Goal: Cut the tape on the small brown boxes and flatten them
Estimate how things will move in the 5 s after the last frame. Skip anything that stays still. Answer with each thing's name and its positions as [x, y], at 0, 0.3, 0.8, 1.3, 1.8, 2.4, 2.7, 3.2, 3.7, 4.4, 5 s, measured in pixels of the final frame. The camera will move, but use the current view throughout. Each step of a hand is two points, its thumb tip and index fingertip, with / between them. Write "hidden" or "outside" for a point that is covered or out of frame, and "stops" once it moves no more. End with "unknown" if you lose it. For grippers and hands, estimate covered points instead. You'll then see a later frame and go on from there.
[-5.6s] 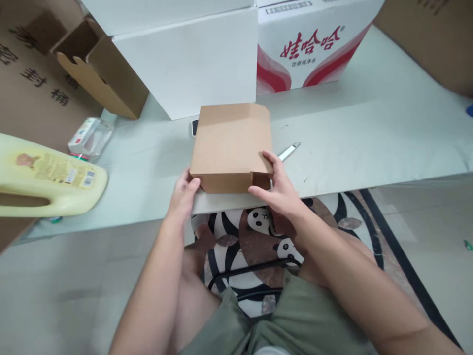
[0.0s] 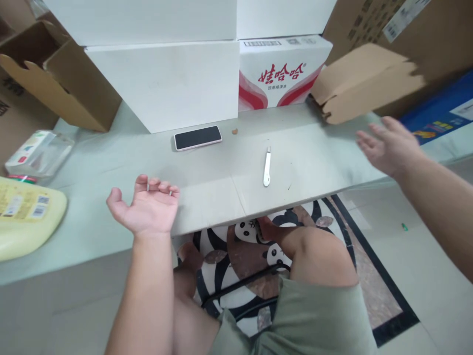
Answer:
small brown cardboard box: [366, 84] [323, 79] stops
small brown cardboard box: [65, 79] [65, 79] [65, 79] [65, 79] [77, 95] [85, 120] [92, 137] [107, 139] [179, 204] [208, 187] [211, 195]
left hand: [113, 188]/[142, 180] [116, 181]/[145, 177] [74, 197]/[107, 192] [12, 223]/[30, 219] outside/[12, 232] outside outside [7, 221]/[31, 219] [28, 209]/[93, 191] [122, 174]/[148, 184] [154, 177]/[158, 170]
right hand: [365, 134]/[369, 132] [313, 170]/[313, 161] [313, 175]/[310, 166] [192, 160]/[187, 154] [73, 107]/[58, 82] unknown

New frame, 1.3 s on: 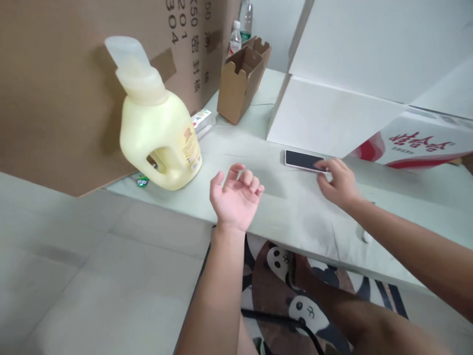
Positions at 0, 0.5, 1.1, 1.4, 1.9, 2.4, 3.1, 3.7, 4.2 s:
small brown cardboard box: [239, 87] [239, 90] [251, 111] [260, 127] [260, 130] [328, 214] [345, 212] [342, 220] [340, 218]
left hand: [221, 167]/[240, 171] [224, 168]/[250, 179] [207, 168]/[225, 174] [202, 167]/[215, 171] [222, 164]/[231, 170] [276, 170]/[290, 173] [323, 173]/[312, 184] [319, 182]/[321, 177] [314, 181]/[319, 181]
right hand: [317, 176]/[313, 169] [243, 99]/[243, 81] unknown

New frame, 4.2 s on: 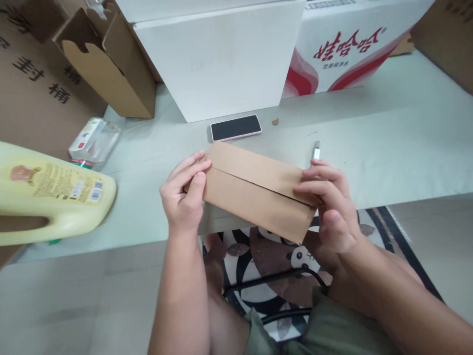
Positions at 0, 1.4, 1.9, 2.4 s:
small brown cardboard box: [259, 192] [258, 150] [264, 171] [268, 173]
left hand: [203, 170]/[209, 166] [221, 174]/[225, 174] [241, 183]/[239, 179] [239, 190]/[246, 161]
right hand: [327, 213]/[295, 192] [292, 213]/[286, 173] [310, 206]/[293, 178] [305, 205]/[287, 179]

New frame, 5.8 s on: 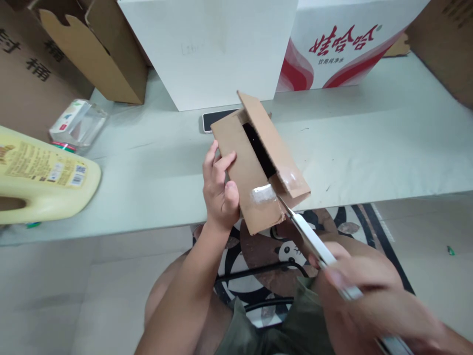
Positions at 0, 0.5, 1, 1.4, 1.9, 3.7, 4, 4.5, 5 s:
small brown cardboard box: [257, 166] [252, 168] [246, 166] [236, 160] [252, 149] [234, 171] [240, 157] outside [398, 54]
white utility knife: hidden [306, 159] [300, 157] [300, 176] stops
left hand: [232, 184]/[235, 155] [222, 183]/[229, 156] [213, 186]/[217, 159] [161, 163]/[190, 158] [190, 167]/[193, 164] [146, 151]/[166, 154] [164, 150]/[172, 150] [173, 151]/[189, 151] [175, 146]/[191, 149]

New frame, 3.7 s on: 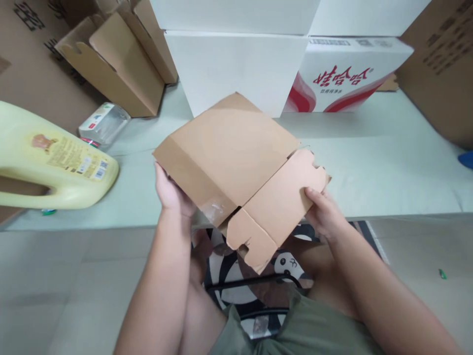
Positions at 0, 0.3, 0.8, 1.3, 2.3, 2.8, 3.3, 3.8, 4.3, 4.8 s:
small brown cardboard box: [240, 177] [247, 165] outside [388, 91] stops
small brown cardboard box: [111, 69] [111, 69] [111, 69] [111, 69] [111, 69] [111, 69] [111, 69] [117, 86] [146, 102] [182, 159]
left hand: [172, 153]/[188, 157] [186, 153]/[192, 154] [194, 155]/[208, 156] [196, 151]/[210, 155] [196, 163]/[206, 172] [207, 170]/[216, 176] [155, 166]/[165, 170] [134, 169]/[138, 170] [119, 175]/[123, 177] [132, 172]/[133, 169]
right hand: [305, 184]/[301, 183] [297, 187]/[297, 193] [467, 210]/outside [351, 178]/[352, 173] [354, 186]/[351, 177] [353, 187]/[349, 179] [325, 178]/[324, 173] [135, 109]/[117, 102] [160, 118]/[150, 116] [230, 159]/[228, 173]

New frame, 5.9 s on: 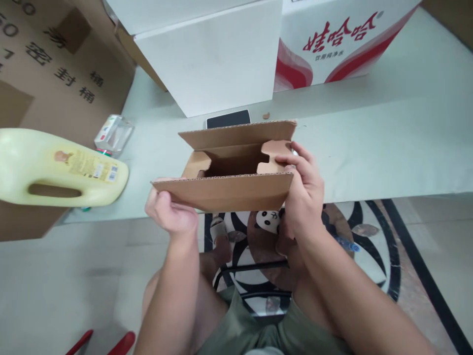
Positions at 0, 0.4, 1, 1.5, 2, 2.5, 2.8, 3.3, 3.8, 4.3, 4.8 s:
small brown cardboard box: [233, 168] [201, 169] [207, 170] [205, 178] [207, 172] [198, 160] [204, 141] [194, 138] [207, 140] [220, 143] [227, 157]
left hand: [162, 191]/[180, 187] [138, 201]/[155, 198] [162, 200]/[129, 160] [146, 189]/[155, 185] [163, 175]/[156, 175] [149, 174]/[143, 175] [174, 167]/[171, 168] [169, 161]/[181, 162] [171, 159]/[192, 156] [198, 166]/[206, 166] [208, 174]/[212, 166]
right hand: [287, 167]/[272, 163] [246, 170]/[230, 157] [246, 176]/[243, 149] [247, 176]/[244, 151] [258, 164]/[250, 149] [250, 162]/[247, 153] [233, 180]/[241, 144] [235, 178]/[235, 162] [241, 179]/[233, 158] [237, 184]/[228, 162] [244, 177]/[237, 167]

